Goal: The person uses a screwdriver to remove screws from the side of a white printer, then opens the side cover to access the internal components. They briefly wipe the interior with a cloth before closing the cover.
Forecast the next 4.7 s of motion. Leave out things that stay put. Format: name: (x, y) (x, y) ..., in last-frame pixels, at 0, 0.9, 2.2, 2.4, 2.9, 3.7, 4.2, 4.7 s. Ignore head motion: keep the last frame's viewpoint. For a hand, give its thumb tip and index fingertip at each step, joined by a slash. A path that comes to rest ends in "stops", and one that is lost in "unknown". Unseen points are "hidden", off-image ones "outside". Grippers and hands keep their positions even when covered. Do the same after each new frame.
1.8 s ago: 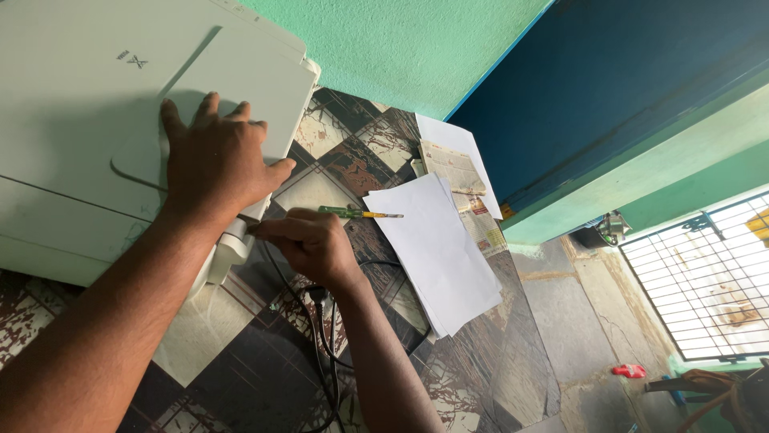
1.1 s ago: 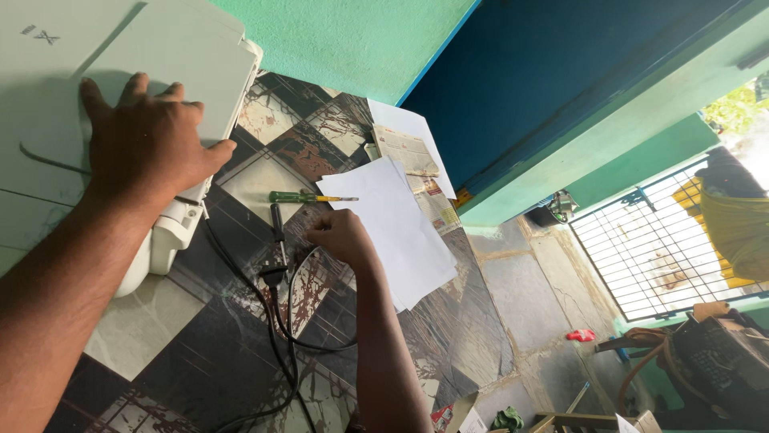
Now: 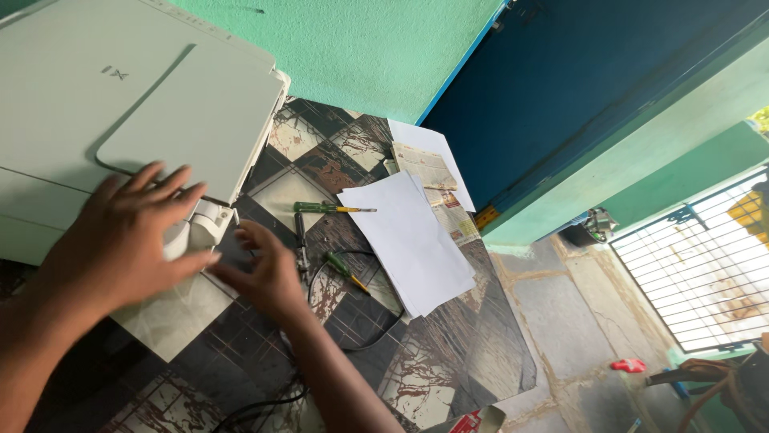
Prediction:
white printer: (126, 120) (127, 143) (47, 142) (51, 123) (47, 125) (20, 138) (64, 158) (110, 164)
left hand: (216, 256)/(199, 184) (139, 251)/(114, 222) (101, 318)/(104, 249) (52, 322)/(47, 260) (72, 303)/(63, 265) (90, 307)/(95, 283) (109, 380)/(113, 288) (169, 330)/(131, 319)
right hand: (217, 269)/(243, 226) (168, 289)/(209, 257) (123, 325)/(162, 274) (120, 328)/(162, 274) (117, 331)/(163, 275) (139, 340)/(181, 290) (166, 345)/(203, 308) (177, 350)/(215, 299)

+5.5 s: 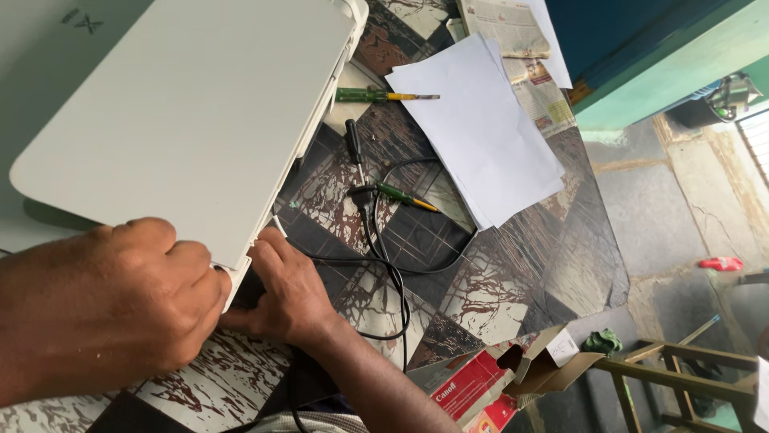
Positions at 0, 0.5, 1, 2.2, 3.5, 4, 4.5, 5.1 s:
white printer: (144, 108) (112, 99) (102, 103) (173, 131) (76, 112) outside (41, 32) (112, 19)
left hand: (188, 303)/(144, 291) (183, 322)/(150, 287) (167, 351)/(137, 296) (158, 319)/(154, 286) (164, 322)/(96, 306) (118, 286)/(25, 266) (136, 257)/(95, 231) (127, 255)/(94, 228)
right hand: (217, 312)/(233, 241) (199, 325)/(224, 241) (214, 329)/(242, 268) (194, 314)/(236, 254) (204, 316)/(257, 278) (174, 286)/(218, 241) (161, 275)/(209, 204) (278, 199)/(283, 181)

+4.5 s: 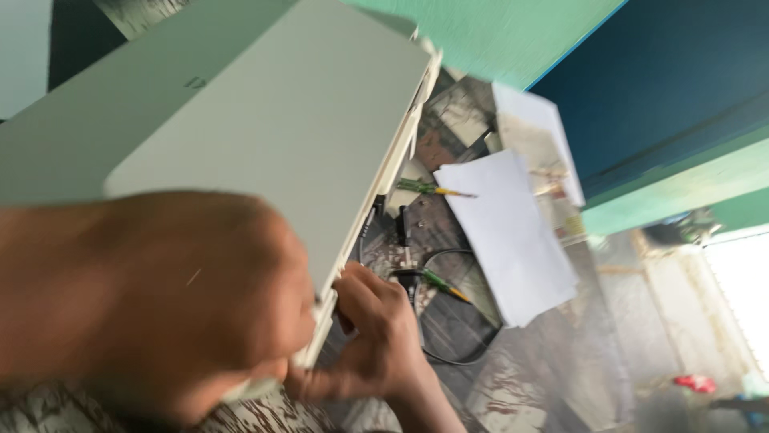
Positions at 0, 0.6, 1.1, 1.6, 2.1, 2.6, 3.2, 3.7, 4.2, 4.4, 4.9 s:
white printer: (228, 138) (267, 112) (217, 129) (395, 167) (298, 133) (255, 163) (272, 159) (290, 159) (274, 158) (245, 178) (293, 143)
dark purple cloth: hidden hidden hidden hidden outside (377, 329) (314, 386) (332, 357) (302, 378) (355, 354) (346, 325)
left hand: (256, 339)/(227, 311) (235, 333)/(211, 304) (237, 375)/(213, 342) (423, 312)/(407, 283) (333, 314)/(299, 288) (299, 302)/(293, 315) (303, 336)/(283, 330) (288, 327)/(270, 327) (296, 344)/(277, 312) (294, 364)/(253, 327) (271, 329)/(281, 298)
right hand: (278, 360)/(321, 291) (370, 289)/(377, 272) (253, 350)/(294, 284) (123, 382)/(137, 364) (355, 399)/(358, 356) (312, 350)/(391, 305) (292, 422)/(291, 400) (283, 388)/(318, 336) outside (374, 360)/(374, 335) (385, 300)/(378, 288)

